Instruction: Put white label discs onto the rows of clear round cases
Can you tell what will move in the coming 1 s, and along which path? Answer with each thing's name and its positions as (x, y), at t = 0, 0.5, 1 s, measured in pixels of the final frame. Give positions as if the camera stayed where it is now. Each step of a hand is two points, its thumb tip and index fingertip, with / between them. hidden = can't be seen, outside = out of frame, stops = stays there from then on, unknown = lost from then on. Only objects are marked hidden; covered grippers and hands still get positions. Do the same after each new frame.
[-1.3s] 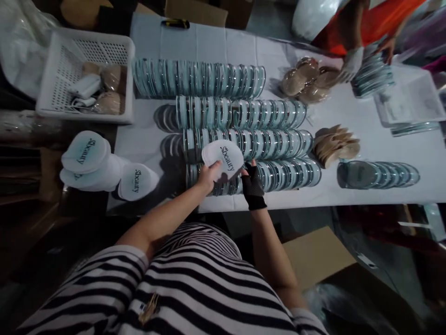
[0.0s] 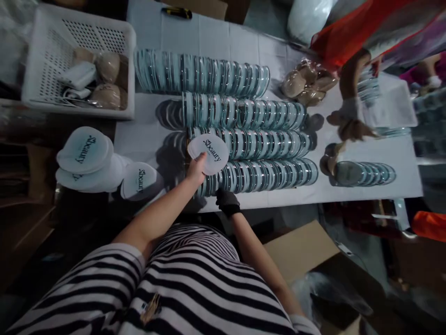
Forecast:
white label disc: hidden (228, 167) (219, 204)
left hand: (207, 151)/(205, 148) (215, 159)/(212, 159) (200, 149)/(199, 147)
right hand: (218, 193)/(216, 195) (228, 171)/(236, 159) (224, 214)/(226, 204)

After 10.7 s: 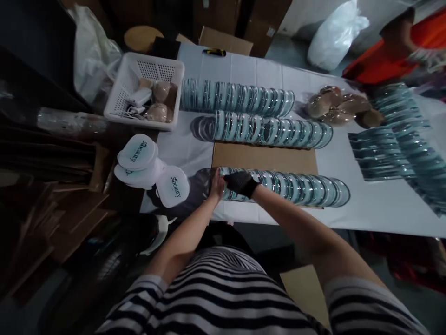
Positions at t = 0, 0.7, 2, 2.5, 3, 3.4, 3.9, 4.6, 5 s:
left hand: (221, 176)/(218, 168) (235, 185)/(236, 175) (245, 191)/(245, 176) (259, 195)/(261, 179) (257, 196)/(259, 179) (270, 196)/(273, 180) (269, 198)/(273, 181) (282, 197)/(284, 182) (289, 200)/(291, 183)
right hand: (225, 185)/(224, 183) (237, 169)/(237, 167) (250, 203)/(248, 203) (263, 174)/(261, 172) (259, 211)/(256, 207) (275, 178)/(271, 174) unknown

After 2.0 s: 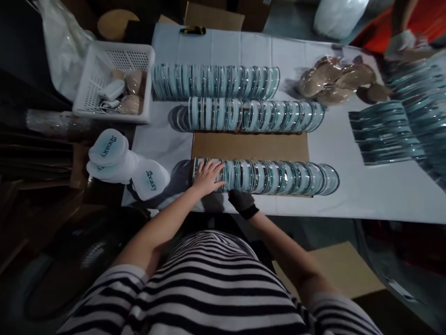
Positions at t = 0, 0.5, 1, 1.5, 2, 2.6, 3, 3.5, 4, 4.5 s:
left hand: (223, 181)/(223, 165) (237, 184)/(239, 167) (235, 185)/(238, 168) (249, 184)/(253, 168) (248, 187)/(253, 169) (262, 185)/(266, 169) (269, 188)/(273, 170) (277, 189)/(278, 171) (275, 190)/(276, 171) (289, 190)/(289, 172)
right hand: (229, 193)/(230, 193) (242, 162)/(242, 161) (240, 200)/(239, 197) (256, 165)/(253, 162) unknown

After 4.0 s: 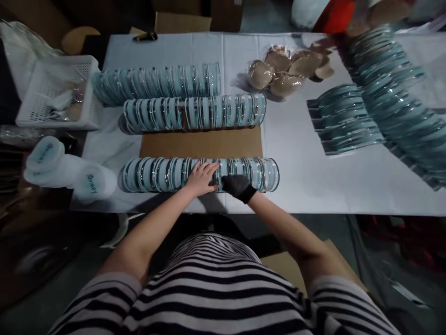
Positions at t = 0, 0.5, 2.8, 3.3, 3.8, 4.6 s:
left hand: (216, 185)/(218, 166) (229, 184)/(230, 165) (244, 182)/(247, 165) (243, 182)/(246, 164) (244, 184)/(246, 164) (258, 183)/(264, 165)
right hand: (221, 183)/(221, 179) (237, 166)/(239, 164) (247, 161)/(245, 159) (248, 168)/(248, 166) (250, 196)/(247, 198) (269, 189)/(267, 188)

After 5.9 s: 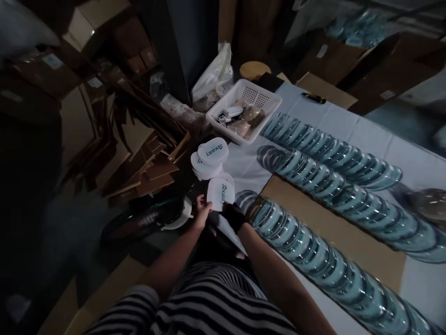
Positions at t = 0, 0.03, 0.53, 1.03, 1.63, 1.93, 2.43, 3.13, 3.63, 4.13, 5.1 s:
stack of white label discs: (221, 193) (221, 193) (284, 214) (417, 307) outside outside outside (442, 308) (436, 307) outside (400, 279)
right hand: (225, 202)/(224, 202) (226, 203)/(225, 202) (298, 232)/(301, 219) outside outside outside outside outside outside outside outside

